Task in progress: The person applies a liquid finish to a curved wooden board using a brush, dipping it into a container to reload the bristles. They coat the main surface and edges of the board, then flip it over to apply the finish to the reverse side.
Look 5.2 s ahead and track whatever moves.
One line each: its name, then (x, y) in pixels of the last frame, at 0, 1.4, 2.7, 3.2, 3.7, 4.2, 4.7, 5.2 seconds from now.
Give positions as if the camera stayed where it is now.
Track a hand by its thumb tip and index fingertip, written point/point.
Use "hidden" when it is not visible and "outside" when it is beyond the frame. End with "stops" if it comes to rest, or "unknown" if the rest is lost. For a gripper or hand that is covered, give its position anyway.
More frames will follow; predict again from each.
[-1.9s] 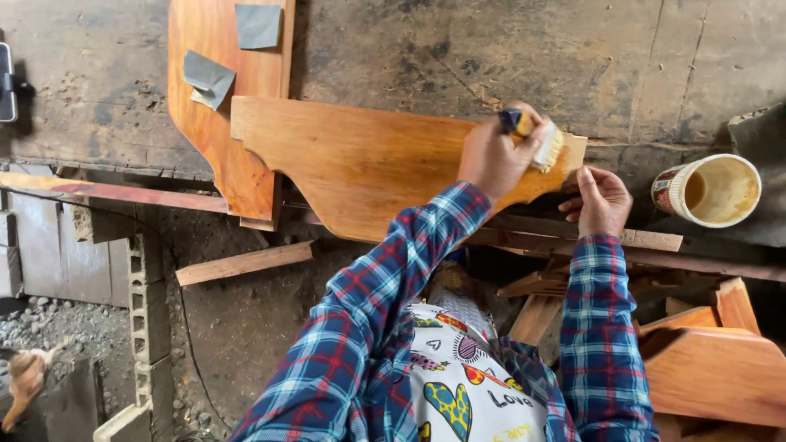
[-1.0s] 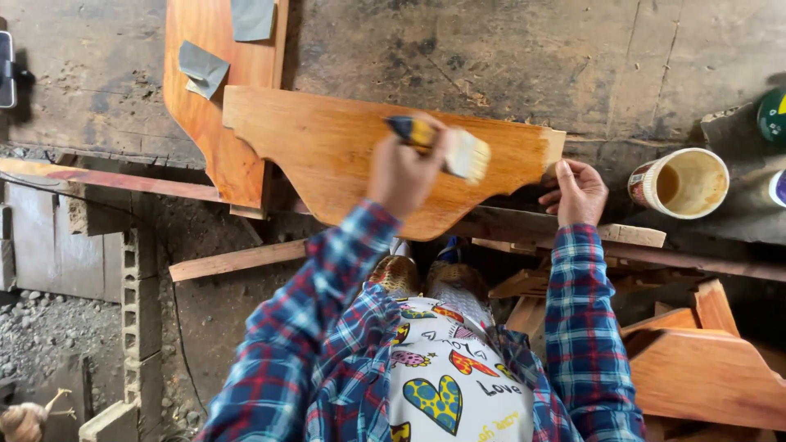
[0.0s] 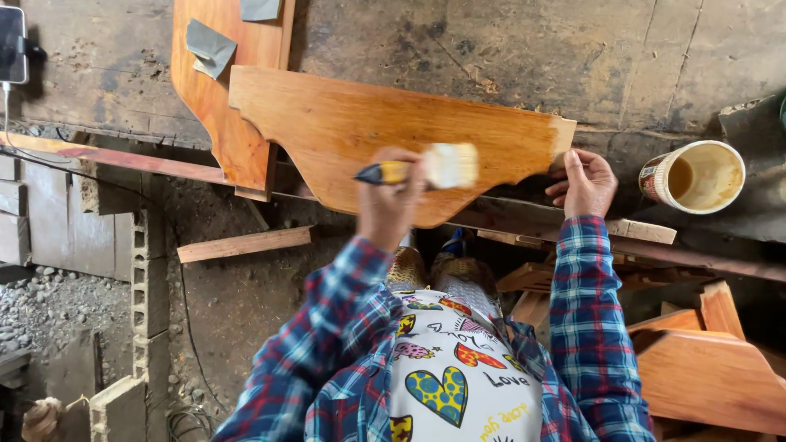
paintbrush with yellow and blue handle: (418, 169) (369, 233) (424, 216) (413, 213) (382, 212) (424, 203) (338, 241) (408, 196)
left hand: (426, 167)/(422, 163) (374, 229)/(370, 228) (430, 217)/(427, 216) (423, 215)/(416, 209) (389, 210)/(383, 208) (426, 201)/(423, 200) (350, 235)/(346, 231) (409, 191)/(406, 192)

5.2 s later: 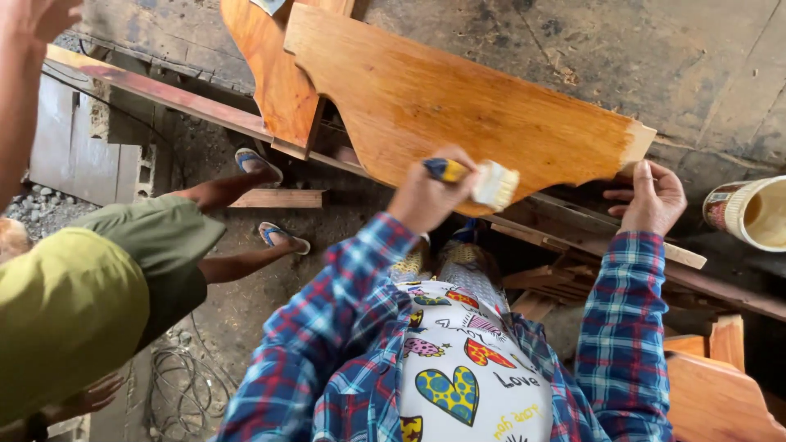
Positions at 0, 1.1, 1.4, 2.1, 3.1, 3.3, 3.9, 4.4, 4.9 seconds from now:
paintbrush with yellow and blue handle: (472, 178) (376, 124) (493, 165) (489, 134) (535, 109) (431, 49) (567, 78) (374, 28) (535, 167)
left hand: (474, 173)/(470, 173) (389, 120)/(383, 121) (503, 161)/(496, 163) (495, 125)/(487, 128) (547, 118)/(547, 119) (437, 35)/(430, 31) (573, 79)/(567, 88) (378, 14)/(371, 14) (530, 159)/(532, 159)

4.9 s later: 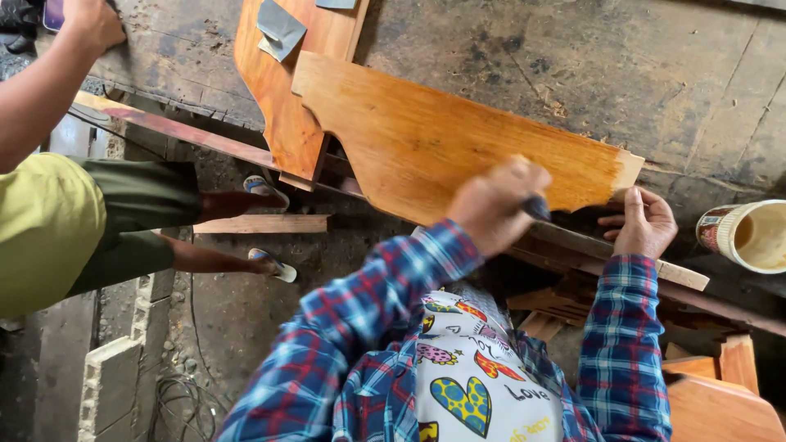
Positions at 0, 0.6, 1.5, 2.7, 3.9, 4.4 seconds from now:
paintbrush with yellow and blue handle: (531, 196) (328, 142) (481, 194) (388, 216) (361, 151) (387, 174)
left hand: (526, 189)/(528, 189) (346, 133)/(338, 140) (487, 194)/(484, 188) (389, 234)/(397, 226) (370, 153)/(367, 156) (399, 176)/(398, 176)
right hand: (633, 189)/(627, 192) (632, 188)/(627, 191) (632, 186)/(630, 186) (633, 187)/(628, 190) (628, 169)/(630, 166) (638, 149)/(637, 157)

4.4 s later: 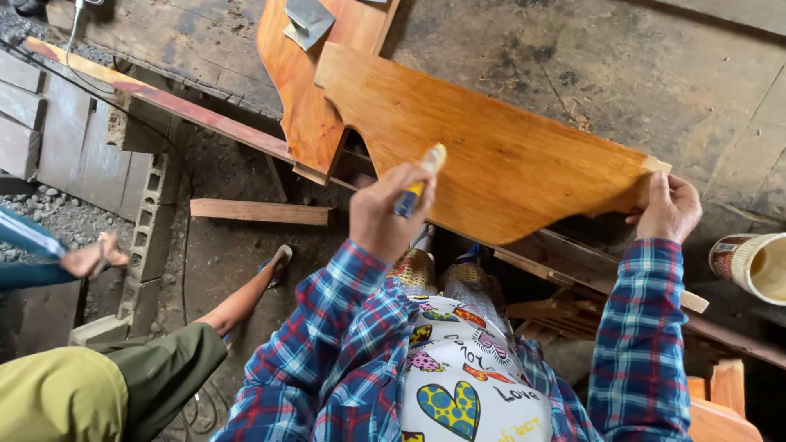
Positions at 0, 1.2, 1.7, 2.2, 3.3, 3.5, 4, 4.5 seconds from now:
paintbrush with yellow and blue handle: (420, 179) (437, 187) (389, 151) (512, 219) (473, 240) (392, 196) (384, 207) (348, 137)
left hand: (432, 182)/(432, 183) (434, 206)/(432, 207) (396, 144)/(394, 148) (508, 223)/(521, 214) (479, 243)/(477, 237) (399, 197)/(395, 195) (391, 214)/(390, 218) (356, 133)/(350, 138)
right hand: (661, 171)/(658, 179) (664, 157)/(662, 154) (663, 159)/(660, 157) (666, 159)/(664, 156) stops

